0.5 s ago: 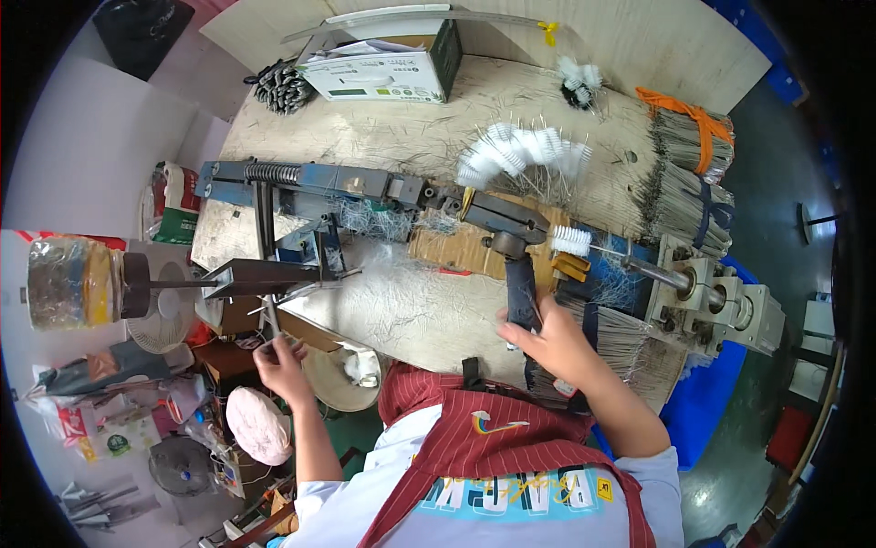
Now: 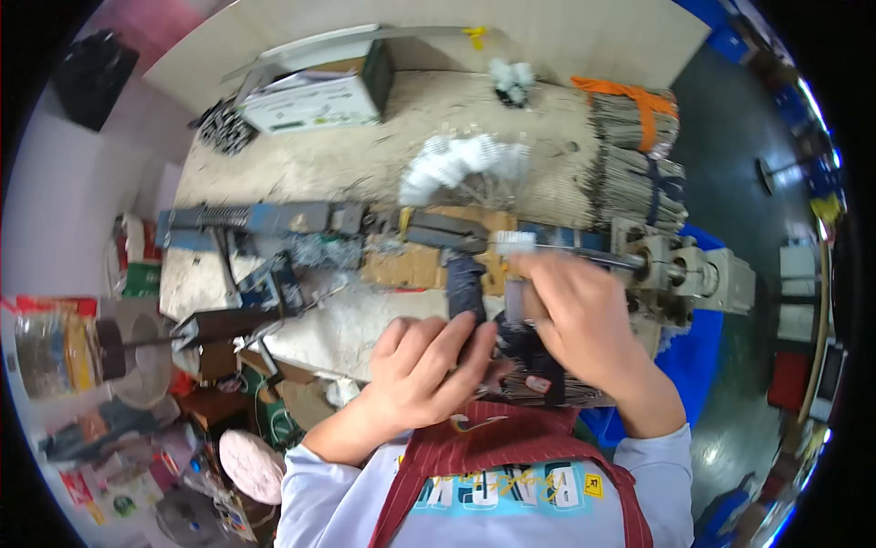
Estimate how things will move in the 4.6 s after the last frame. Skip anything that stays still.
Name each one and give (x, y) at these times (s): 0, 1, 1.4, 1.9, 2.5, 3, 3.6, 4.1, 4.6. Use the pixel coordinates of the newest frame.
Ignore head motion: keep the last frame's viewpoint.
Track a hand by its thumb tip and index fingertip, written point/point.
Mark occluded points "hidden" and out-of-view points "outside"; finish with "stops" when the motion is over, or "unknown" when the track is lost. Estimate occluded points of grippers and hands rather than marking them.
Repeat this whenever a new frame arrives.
black cloth-wrapped clamp handle: (465, 288) (444, 295) (444, 295) (444, 295) (444, 295) (441, 288) (474, 299) (450, 298) (455, 295)
flat metal blade tool: (515, 299) (622, 328) (635, 349) (572, 301) (468, 231) (465, 229) (460, 227) (469, 298) (506, 287)
left hand: (472, 360)/(485, 326) (517, 289)/(538, 260) (538, 321)/(556, 294) (532, 230)/(526, 222) (399, 274)/(397, 266) (452, 297)/(433, 274) (514, 331)/(501, 348) (471, 334)/(445, 303) (326, 299)/(338, 306)
right hand: (531, 294)/(530, 276) (619, 343)/(629, 335) (629, 359)/(641, 343) (601, 229)/(602, 216) (481, 250)/(493, 239) (480, 248)/(490, 238) (480, 242)/(490, 234) (479, 310)/(487, 290) (525, 292)/(528, 274)

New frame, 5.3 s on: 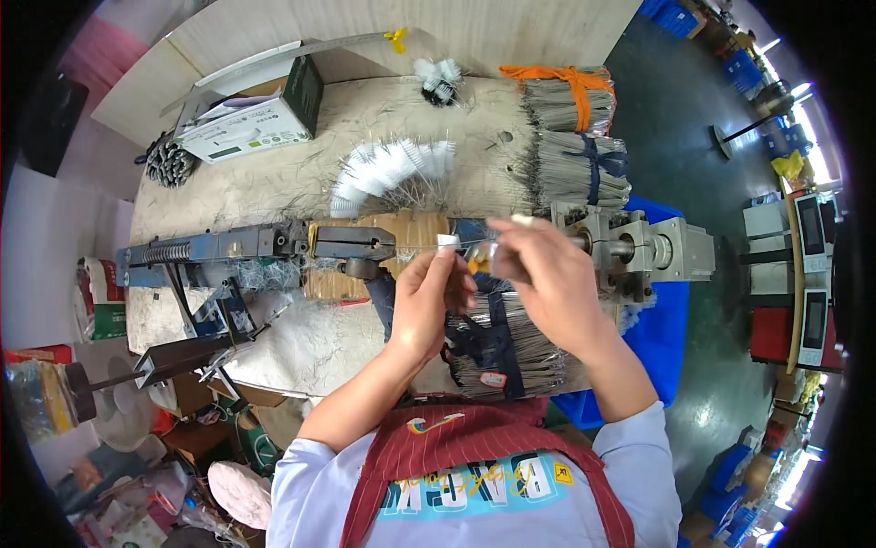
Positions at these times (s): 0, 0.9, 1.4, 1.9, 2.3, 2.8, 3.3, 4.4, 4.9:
flat metal blade tool: (498, 260) (449, 232) (481, 200) (432, 248) (446, 242) (465, 234) (445, 321) (419, 165) hidden
white bristle wire brush: (448, 242) (435, 245) (427, 250) (429, 245) (422, 247) (436, 245) (436, 245) hidden hidden
thin metal feeder lever: (229, 386) (229, 386) (229, 386) (229, 386) (229, 386) (229, 386) (201, 392) (229, 388) hidden
left hand: (445, 247)/(464, 266) (432, 254)/(455, 270) (378, 252)/(430, 243) (376, 253)/(431, 241) (378, 255)/(429, 248) (462, 294)/(455, 274) (206, 410)/(214, 412) (316, 339)/(316, 331) (348, 133)/(347, 112)
right hand: (503, 264)/(506, 245) (456, 243)/(464, 226) (497, 225)/(499, 207) (470, 265)/(475, 245) (463, 284)/(453, 243) (495, 268)/(487, 239) (436, 338)/(446, 314) (435, 187)/(441, 186) (444, 285)/(454, 265)

